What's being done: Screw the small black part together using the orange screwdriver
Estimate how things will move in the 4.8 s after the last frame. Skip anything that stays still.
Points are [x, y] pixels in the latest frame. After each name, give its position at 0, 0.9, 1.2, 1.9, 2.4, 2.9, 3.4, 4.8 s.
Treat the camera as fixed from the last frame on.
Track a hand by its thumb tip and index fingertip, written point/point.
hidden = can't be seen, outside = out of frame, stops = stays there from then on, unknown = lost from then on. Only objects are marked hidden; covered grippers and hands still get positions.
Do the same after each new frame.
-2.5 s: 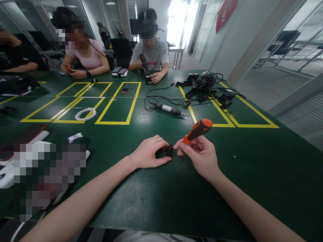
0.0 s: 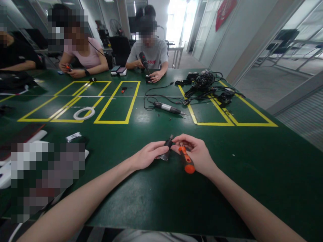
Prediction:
orange and black screwdriver: [185, 157] [203, 142] [200, 146] [184, 128] [196, 129] [195, 131] [189, 132] [188, 133]
left hand: [170, 148]/[168, 155] [169, 148]/[160, 147] [168, 157]/[166, 145] [168, 156]/[166, 148] [169, 156]/[168, 151] [169, 156]/[168, 151] [169, 155]/[169, 150] [166, 152]/[170, 150]
right hand: [169, 147]/[172, 145] [178, 134]/[176, 141] [172, 141]/[179, 139] [176, 139]/[178, 139] [185, 138]/[181, 138] [183, 140]/[179, 140] [175, 143]/[175, 145] [175, 144]/[176, 147]

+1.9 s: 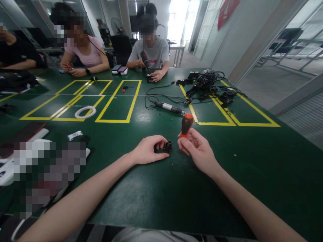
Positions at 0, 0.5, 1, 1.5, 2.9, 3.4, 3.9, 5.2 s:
orange and black screwdriver: [186, 128] [198, 128] [197, 130] [190, 132] [189, 133] [190, 134] [191, 134] [190, 129]
left hand: [168, 156]/[167, 148] [170, 156]/[169, 150] [170, 155]/[169, 150] [170, 155]/[169, 150] [167, 152]/[170, 149] [170, 158]/[171, 149] [171, 157]/[170, 150] [170, 157]/[160, 154]
right hand: [178, 138]/[180, 139] [187, 137]/[182, 138] [184, 140]/[180, 139] [176, 143]/[176, 145] [176, 143]/[177, 147] [177, 144]/[177, 146] [176, 144]/[177, 147] [174, 144]/[178, 144]

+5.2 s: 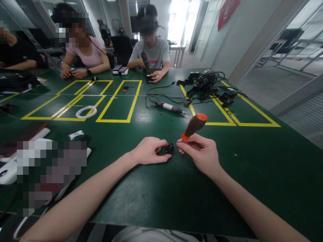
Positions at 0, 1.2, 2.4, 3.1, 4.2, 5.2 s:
orange and black screwdriver: [191, 129] [192, 131] [190, 129] [189, 127] [190, 128] [197, 134]

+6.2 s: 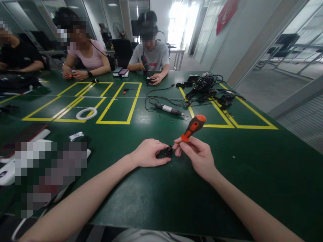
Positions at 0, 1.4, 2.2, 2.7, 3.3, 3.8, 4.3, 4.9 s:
left hand: [169, 160]/[163, 157] [169, 160]/[163, 156] [169, 161]/[170, 150] [166, 155]/[168, 150] stops
right hand: [179, 143]/[175, 144] [177, 145]/[178, 146] [179, 143]/[176, 147] [178, 144]/[179, 147] [179, 143]/[183, 145] [179, 144]/[179, 146] [180, 143]/[177, 143] [180, 143]/[180, 142]

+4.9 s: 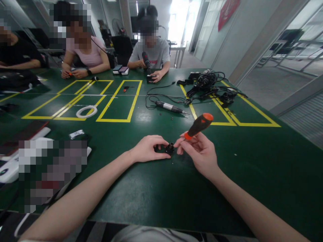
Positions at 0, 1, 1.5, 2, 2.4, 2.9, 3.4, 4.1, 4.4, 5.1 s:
orange and black screwdriver: [195, 128] [193, 128] [190, 126] [188, 128] [188, 130] [187, 129] [189, 128] [186, 127] [195, 129] [191, 131]
right hand: [181, 140]/[181, 140] [181, 141]/[178, 141] [180, 140]/[176, 143] [179, 141]/[176, 144] [178, 142]/[177, 146] [178, 141]/[176, 144] [178, 141]/[178, 143] [177, 142]/[177, 144] [178, 141]/[181, 143] [179, 142]/[180, 144]

